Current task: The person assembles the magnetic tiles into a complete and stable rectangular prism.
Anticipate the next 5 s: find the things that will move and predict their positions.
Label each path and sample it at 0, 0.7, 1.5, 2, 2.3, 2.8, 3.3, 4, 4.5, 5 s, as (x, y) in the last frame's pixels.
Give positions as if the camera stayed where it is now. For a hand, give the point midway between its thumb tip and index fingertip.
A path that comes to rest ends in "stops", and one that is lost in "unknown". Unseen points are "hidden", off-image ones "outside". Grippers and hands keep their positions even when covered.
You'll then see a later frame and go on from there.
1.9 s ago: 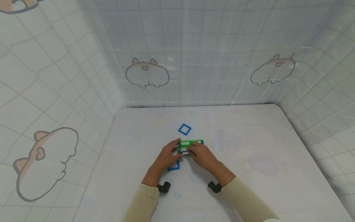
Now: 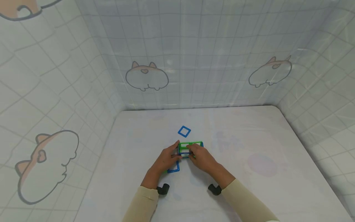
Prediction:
blue square magnetic tile: (174, 167) (174, 167) (174, 167) (174, 162) (174, 163) (175, 169) (181, 169) (189, 173) (189, 175) (193, 170)
green square magnetic tile: (165, 171) hidden hidden hidden hidden hidden (173, 172) (181, 173) (181, 174) (178, 176)
left hand: (176, 149) (176, 149) (173, 152) (172, 162) (172, 166) (173, 170) (180, 170) (188, 173) (185, 173) (181, 175)
right hand: (183, 153) (186, 151) (200, 142) (206, 144) (207, 146) (205, 151) (205, 159) (187, 176) (188, 174) (192, 168)

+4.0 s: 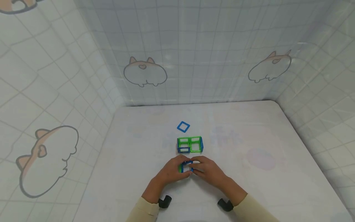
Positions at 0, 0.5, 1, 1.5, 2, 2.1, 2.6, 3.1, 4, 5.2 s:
blue square magnetic tile: (187, 166) (188, 168) (192, 163) (195, 157) (196, 151) (196, 151) (195, 150) (194, 149) (193, 149) (196, 146)
green square magnetic tile: (180, 168) (180, 169) (177, 171) (176, 170) (176, 170) stops
left hand: (187, 168) (184, 168) (181, 170) (180, 171) (179, 171) (179, 171) (179, 163) (184, 147) (188, 147) (188, 148)
right hand: (186, 171) (187, 169) (192, 163) (193, 158) (192, 153) (192, 153) (190, 151) (190, 150) (189, 150) (194, 144)

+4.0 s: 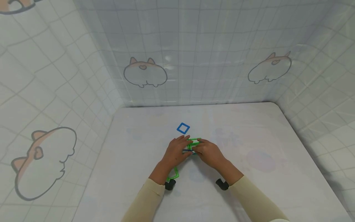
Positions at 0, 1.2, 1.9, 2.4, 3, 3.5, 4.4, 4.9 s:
left hand: (188, 149) (188, 150) (181, 134) (177, 135) (177, 135) (167, 143) (167, 164) (168, 169)
right hand: (189, 151) (194, 146) (196, 132) (193, 135) (194, 134) (196, 137) (209, 141) (212, 143)

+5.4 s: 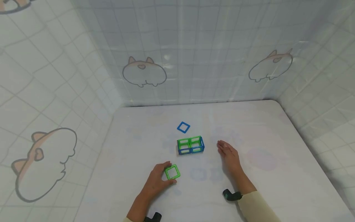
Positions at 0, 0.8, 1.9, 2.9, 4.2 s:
green square magnetic tile: (172, 173) (172, 173) (173, 156) (182, 145) (184, 144)
left hand: (169, 173) (169, 173) (169, 158) (178, 146) (182, 145)

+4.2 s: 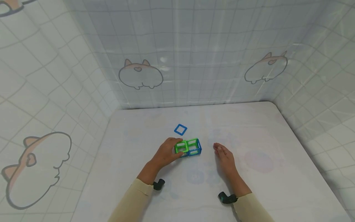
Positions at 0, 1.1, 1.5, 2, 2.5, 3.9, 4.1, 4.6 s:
right hand: (212, 145) (192, 147) (189, 145) (189, 146) (189, 146) (180, 131) (180, 131) (176, 132)

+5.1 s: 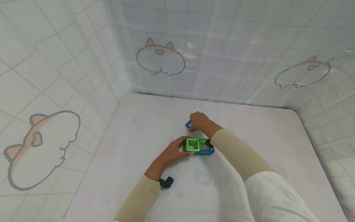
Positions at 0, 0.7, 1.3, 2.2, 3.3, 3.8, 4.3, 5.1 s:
blue square magnetic tile: (191, 125) (190, 125) (190, 125) (193, 127) (201, 127) (208, 132) (212, 136) (211, 142)
right hand: (186, 127) (186, 125) (186, 127) (188, 128) (196, 128) (204, 133) (208, 137) (207, 143)

